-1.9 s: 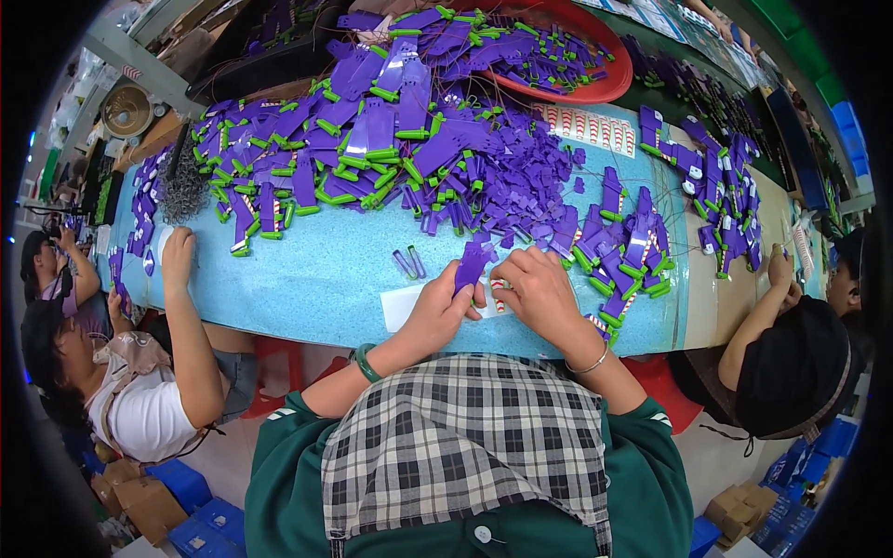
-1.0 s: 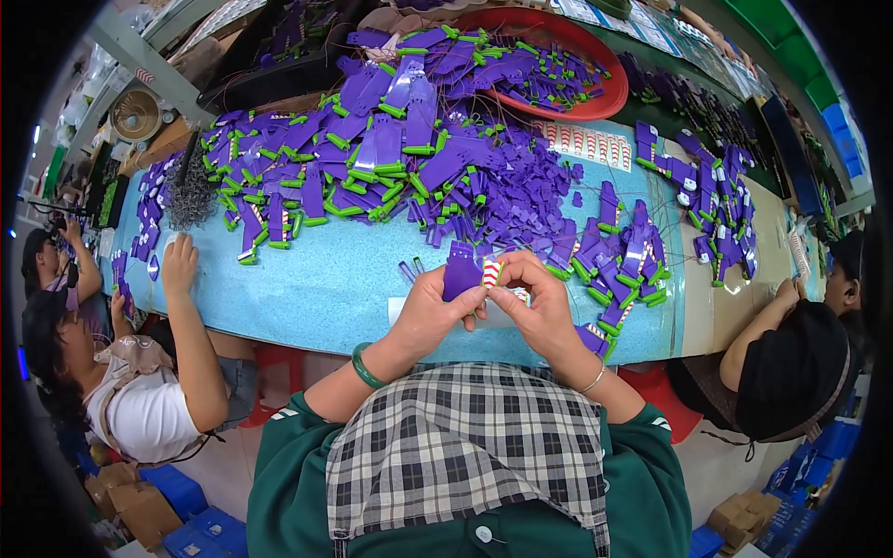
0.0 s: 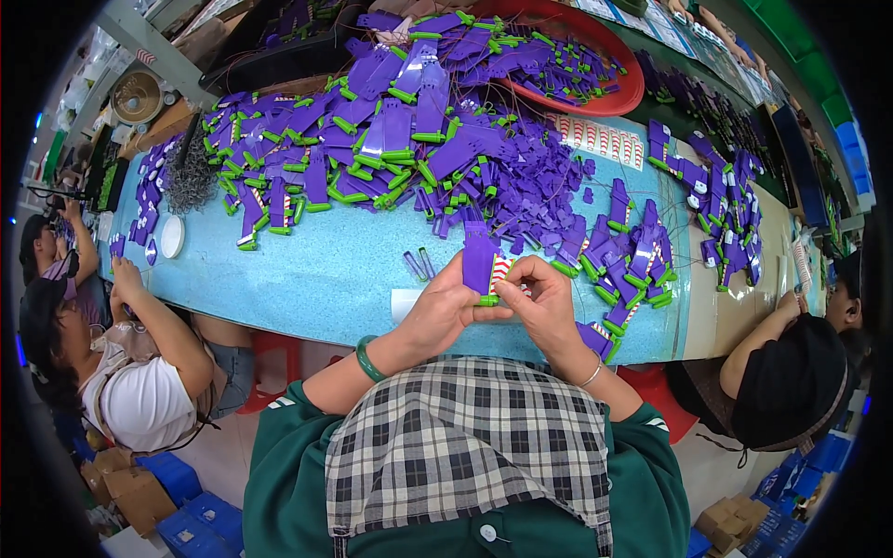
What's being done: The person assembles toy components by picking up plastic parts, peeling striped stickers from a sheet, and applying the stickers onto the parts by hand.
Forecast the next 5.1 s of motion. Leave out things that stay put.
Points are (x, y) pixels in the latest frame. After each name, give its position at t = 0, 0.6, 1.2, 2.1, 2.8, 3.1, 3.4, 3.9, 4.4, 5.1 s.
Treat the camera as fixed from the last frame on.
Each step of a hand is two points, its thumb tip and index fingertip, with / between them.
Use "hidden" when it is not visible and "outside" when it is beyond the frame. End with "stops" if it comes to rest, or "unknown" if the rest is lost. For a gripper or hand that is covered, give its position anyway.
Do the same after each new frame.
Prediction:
purple toy panel with green end: (479, 262) (489, 277) (501, 316) (500, 322) (542, 259) (533, 264) (503, 279) (509, 316) (471, 290) (359, 235)
red and white striped sticker: (500, 272) (510, 284) (509, 326) (515, 322) (556, 257) (544, 260) (516, 279) (517, 308) (483, 284) (381, 242)
small green-tipped purple peg: hidden hidden hidden hidden hidden (474, 225) (471, 264) (476, 312) (494, 303) hidden
left hand: (482, 293)/(497, 255) (496, 298)/(509, 272) (503, 307)/(509, 317) (477, 322)/(485, 320) (466, 241)/(472, 235) (462, 235)/(472, 226) (467, 273)/(469, 253) (475, 313)/(475, 302) (485, 297)/(487, 288) (379, 232)/(379, 219)
right hand: (496, 286)/(503, 284) (498, 293)/(513, 277) (526, 275)/(492, 271) (496, 294)/(493, 316) (540, 273)/(537, 254) (533, 284)/(532, 247) (517, 296)/(512, 263) (525, 331)/(504, 304) (495, 327)/(489, 265) (528, 255)/(522, 249)

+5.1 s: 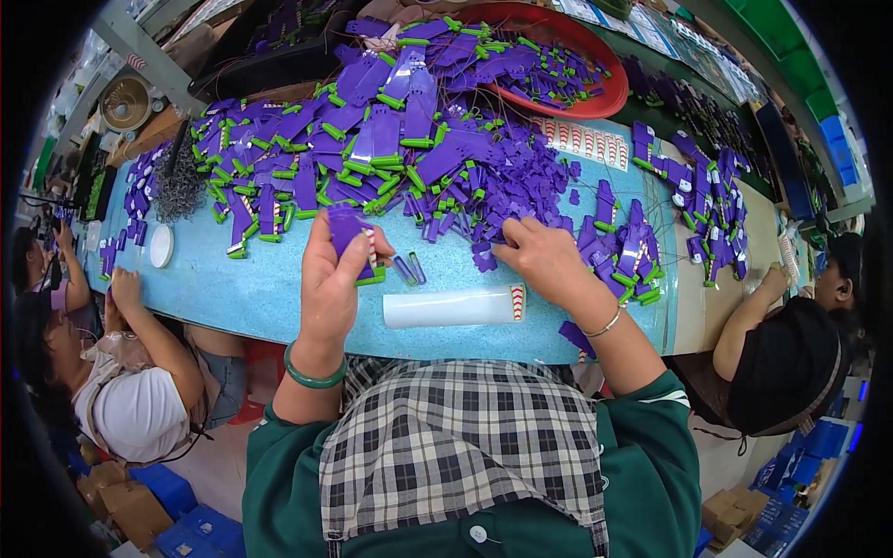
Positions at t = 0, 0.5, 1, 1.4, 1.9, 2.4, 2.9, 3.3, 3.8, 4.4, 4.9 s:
purple toy panel with green end: (350, 241) (459, 282) (468, 276) (483, 295) (571, 280) (669, 230) stops
purple toy panel with green end: (438, 160) (438, 160) (438, 160) (438, 160) (438, 160) (448, 205) (461, 269) (470, 273) (467, 272) (472, 268) (475, 273)
red and white striped sticker: (518, 303) (518, 303) (518, 303) (518, 303) (518, 303) (518, 303) (506, 306) (501, 307) (499, 277) stops
left hand: (369, 239)/(369, 226) (473, 270)/(475, 268) (478, 284)/(481, 280) (491, 303)/(484, 298) (490, 249)/(484, 234) (422, 178)/(424, 168) (458, 268)/(477, 259) (476, 287)/(484, 275) (485, 290)/(490, 287) (472, 290)/(487, 257) (490, 299)/(497, 271)
right hand: (516, 258)/(509, 252) (496, 288)/(501, 280) (498, 280)/(499, 277) (494, 292)/(505, 286) (588, 248)/(590, 248) (515, 306)/(515, 283) (506, 301)/(506, 293) (504, 297)/(506, 291) (497, 290)/(500, 277) (488, 290)/(494, 286) (491, 293)/(503, 295)

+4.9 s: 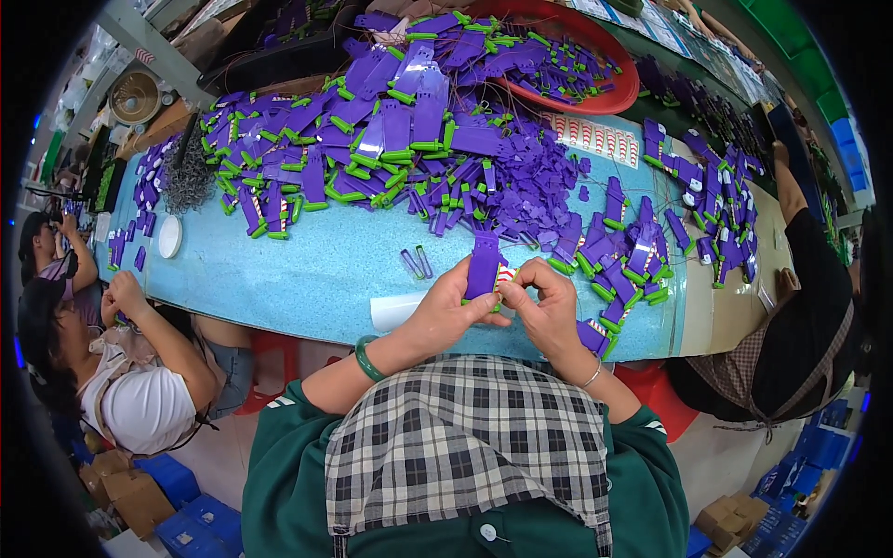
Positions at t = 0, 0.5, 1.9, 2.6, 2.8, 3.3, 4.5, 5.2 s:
purple toy panel with green end: (483, 268) (487, 275) (496, 322) (539, 258) (518, 270) (503, 268) (425, 280) (428, 251)
red and white striped sticker: (504, 276) (509, 281) (520, 320) (561, 258) (543, 267) (523, 270) hidden (439, 258)
left hand: (498, 294)/(505, 267) (493, 290)/(511, 274) (475, 323)/(486, 320) (476, 250)/(474, 244) (455, 234)/(457, 227) (467, 272)/(468, 255) (433, 286)/(430, 284) (436, 242)/(445, 240)
right hand: (499, 288)/(511, 291) (497, 291)/(511, 267) (488, 286)/(482, 303) (535, 278)/(531, 270) (527, 287)/(522, 259) (514, 291)/(514, 259) (514, 270)/(516, 263) (518, 263)/(513, 257)

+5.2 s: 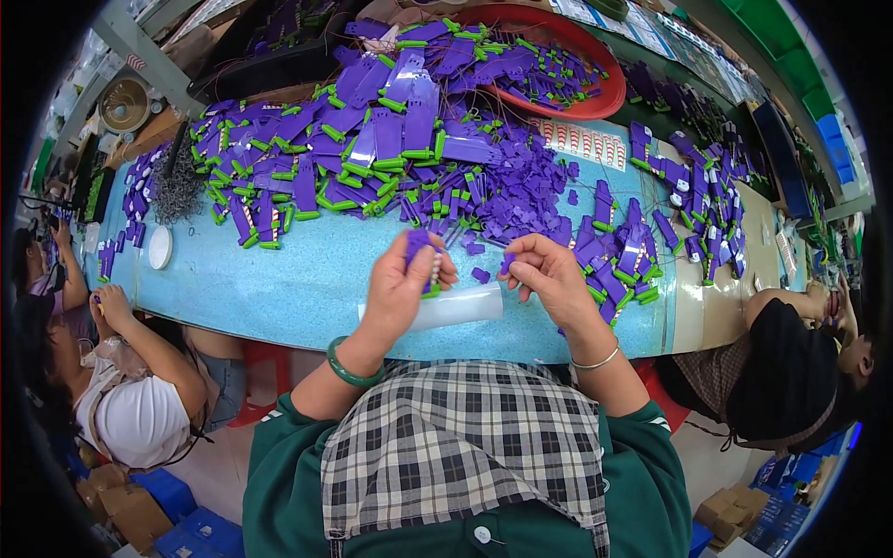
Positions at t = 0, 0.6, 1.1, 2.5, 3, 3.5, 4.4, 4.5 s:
purple toy panel with green end: (421, 258) (486, 300) (490, 299) hidden hidden hidden hidden hidden
purple toy panel with green end: hidden hidden hidden (401, 98) (259, 235) (374, 262) (421, 196) (389, 190)
white sticker backing strip: (434, 308) (434, 308) (434, 308) (434, 308) (434, 308) (484, 316) (631, 403) hidden
small purple clip: (507, 264) (501, 296) (500, 295) hidden hidden hidden hidden hidden
left hand: (429, 249)/(439, 247) (497, 313)/(486, 301) (497, 314)/(487, 306) (404, 109)/(419, 98) (262, 234)/(262, 216) (379, 264)/(390, 267) (423, 188)/(439, 189) (381, 172)/(400, 164)
right hand: (511, 268)/(506, 262) (508, 303)/(517, 296) (507, 302)/(519, 293) (580, 344)/(586, 325) (628, 255)/(645, 225) (540, 331)/(538, 317) (641, 396)/(631, 383) (678, 349)/(665, 337)

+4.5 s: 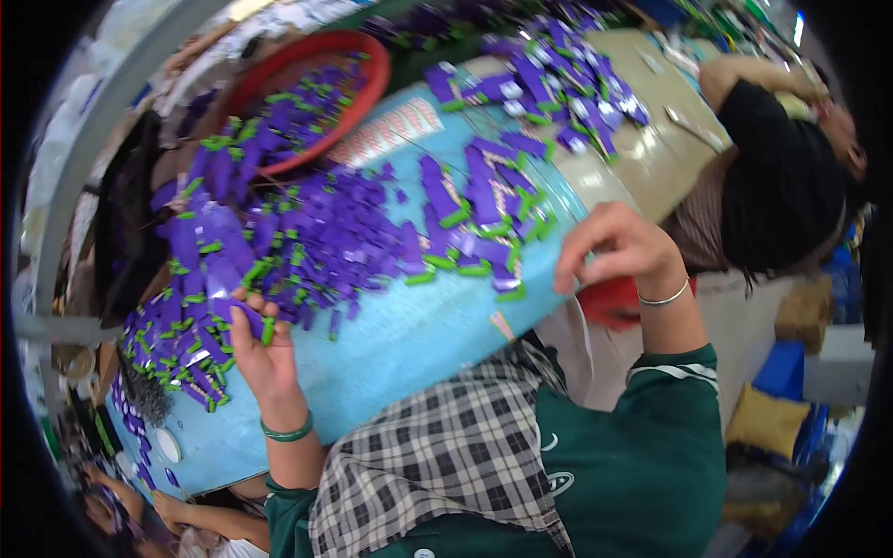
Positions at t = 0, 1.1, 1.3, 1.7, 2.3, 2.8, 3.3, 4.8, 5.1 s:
purple toy panel with green end: (247, 318) (291, 360) (313, 336) (327, 358) (335, 369) (323, 381) (330, 380) (328, 349) (329, 349)
sheet of striped stickers: (388, 133) (350, 156) (361, 310) (373, 337) (374, 348) (395, 360) stops
red and white striped sticker: hidden hidden hidden hidden hidden hidden (351, 381) (347, 341) (348, 342)
left hand: (231, 312)/(241, 292) (287, 354)/(295, 337) (318, 336)/(332, 321) (342, 348)/(345, 345) (348, 357)/(346, 360) (343, 369)/(343, 371) (348, 374)/(357, 372) (339, 365)/(332, 331) (344, 368)/(333, 330)
right hand: (586, 281)/(564, 277) (415, 147)/(396, 137) (428, 274)/(404, 266) (367, 355)/(349, 334) (365, 352)/(376, 336) (487, 298)/(496, 293) (360, 375)/(353, 366) (350, 353)/(354, 345) (352, 353)/(356, 345)

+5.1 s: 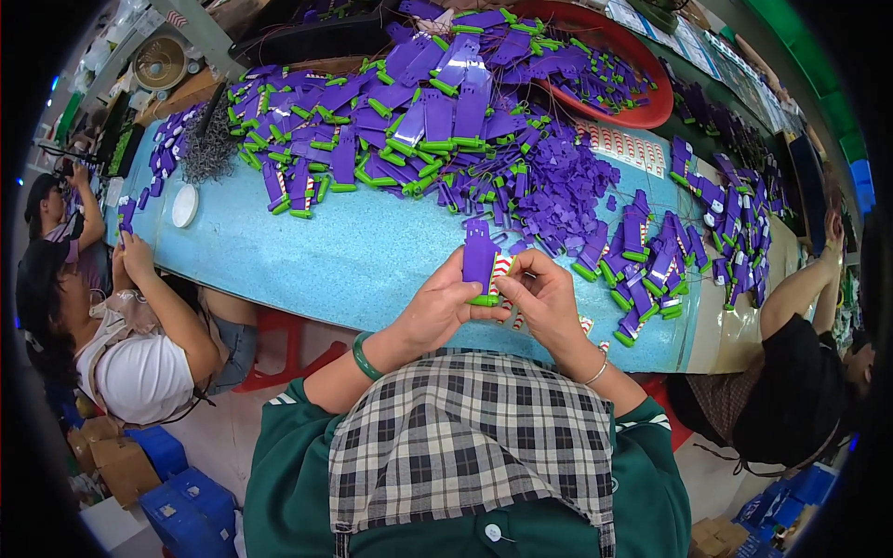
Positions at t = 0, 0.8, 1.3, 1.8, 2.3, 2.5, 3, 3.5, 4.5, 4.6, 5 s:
purple toy panel with green end: (479, 261) (489, 279) (504, 305) (489, 291) (507, 321) (510, 310) (554, 266) (536, 268) (523, 288) (519, 316) (493, 297)
red and white striped sticker: (501, 269) (512, 282) (486, 318) (506, 292) (523, 321) (538, 304) (569, 268) (555, 270) (524, 287) (521, 289) (509, 296)
small green-tipped purple peg: hidden hidden hidden hidden hidden hidden (490, 239) (499, 271) (494, 275) (507, 303) (517, 317)
left hand: (480, 287)/(495, 249) (499, 300)/(513, 275) (513, 304)/(513, 338) (483, 303)/(486, 301) (486, 326)/(500, 323) (489, 316)/(502, 311) (490, 247)/(488, 229) (497, 277)/(501, 265) (490, 282)/(496, 272) (495, 303)/(502, 297) (506, 308)/(508, 297)
right hand: (496, 281)/(503, 277) (498, 287)/(512, 266) (494, 298)/(487, 298) (511, 274)/(502, 272) (503, 296)/(507, 320) (526, 323)/(529, 349) (559, 284)/(558, 265) (544, 292)/(547, 262) (541, 307)/(535, 282) (537, 319)/(524, 298) (526, 314)/(519, 285)

